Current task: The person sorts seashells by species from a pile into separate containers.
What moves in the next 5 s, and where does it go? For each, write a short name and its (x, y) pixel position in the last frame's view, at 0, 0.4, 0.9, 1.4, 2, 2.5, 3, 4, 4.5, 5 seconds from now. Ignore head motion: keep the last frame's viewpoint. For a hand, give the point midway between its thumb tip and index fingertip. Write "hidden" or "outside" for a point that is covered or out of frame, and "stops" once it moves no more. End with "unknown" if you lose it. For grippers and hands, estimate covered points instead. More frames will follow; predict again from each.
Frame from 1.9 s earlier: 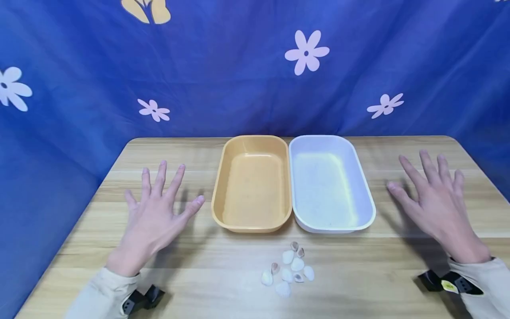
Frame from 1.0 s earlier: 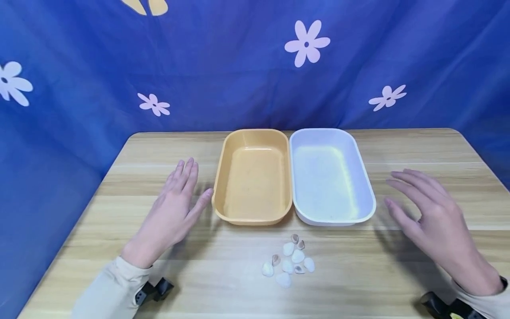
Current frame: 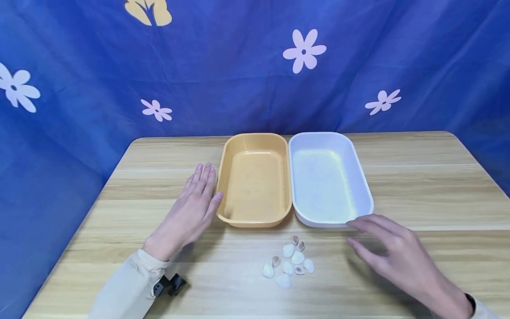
small white seashell: (309, 266) (309, 266) (309, 266) (309, 266) (309, 265) (310, 267) (309, 268) (304, 254) (290, 217) (275, 205)
right hand: (336, 235) (314, 257) (298, 266) (296, 267) (293, 269) (295, 272) (295, 273) (288, 255) (275, 222) (261, 208)

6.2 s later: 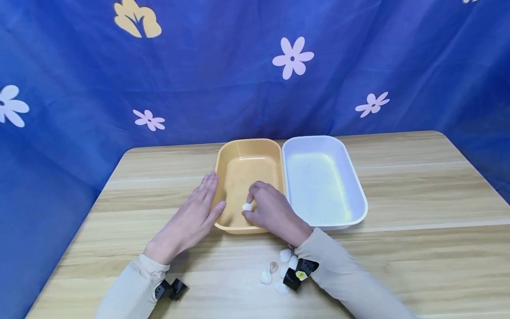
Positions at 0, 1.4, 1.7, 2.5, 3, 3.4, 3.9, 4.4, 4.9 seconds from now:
right hand: (232, 210) (229, 215) (231, 216) (231, 203) (277, 237) (292, 266) (288, 271) stops

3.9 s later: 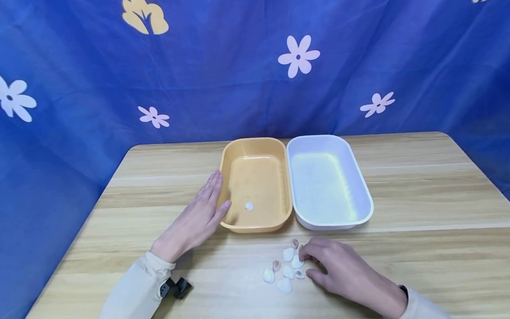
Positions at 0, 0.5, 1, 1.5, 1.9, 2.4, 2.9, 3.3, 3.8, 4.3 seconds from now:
white ribbed seashell: (297, 262) (297, 262) (299, 266) (302, 265) (302, 266) (305, 270) (303, 270) (296, 262) (282, 232) (273, 209)
right hand: (291, 269) (287, 263) (288, 267) (291, 268) (288, 267) (293, 274) (291, 276) (284, 266) (271, 236) (261, 211)

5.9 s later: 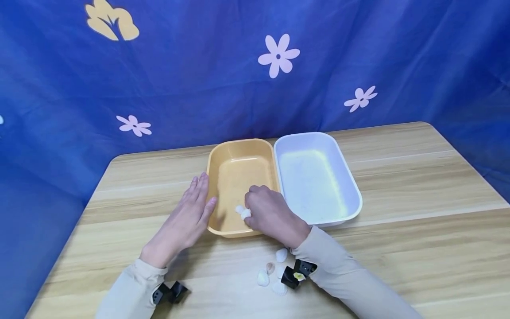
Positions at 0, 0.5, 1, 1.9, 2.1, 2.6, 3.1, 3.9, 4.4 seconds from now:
right hand: (239, 218) (241, 216) (238, 221) (231, 215) (230, 213) (247, 241) (270, 281) (266, 290) (263, 287)

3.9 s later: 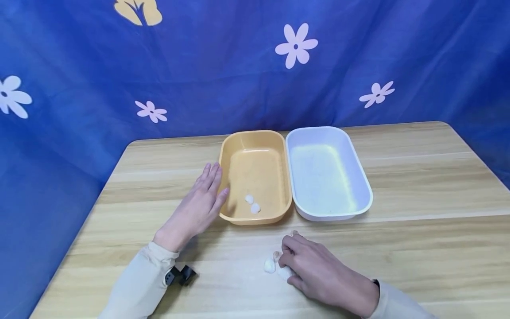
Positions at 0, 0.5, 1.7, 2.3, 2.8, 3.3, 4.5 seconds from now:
broad white seashell: (284, 273) (283, 267) (283, 265) (280, 248) (278, 231) (274, 217) (263, 201)
right hand: (272, 276) (268, 272) (270, 269) (266, 252) (264, 233) (260, 219) (251, 202)

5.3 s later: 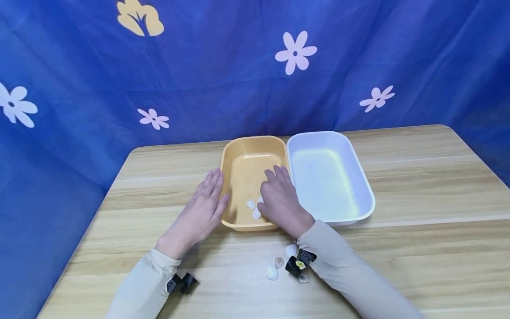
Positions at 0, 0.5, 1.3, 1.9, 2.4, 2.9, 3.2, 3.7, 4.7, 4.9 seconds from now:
white teardrop seashell: (272, 273) (272, 273) (272, 273) (272, 273) (272, 273) (272, 274) (272, 278) (271, 280) (267, 278) (262, 266)
right hand: (253, 205) (254, 204) (255, 198) (254, 267) (260, 277) (259, 277) (261, 281) (259, 284) (254, 279) (251, 268)

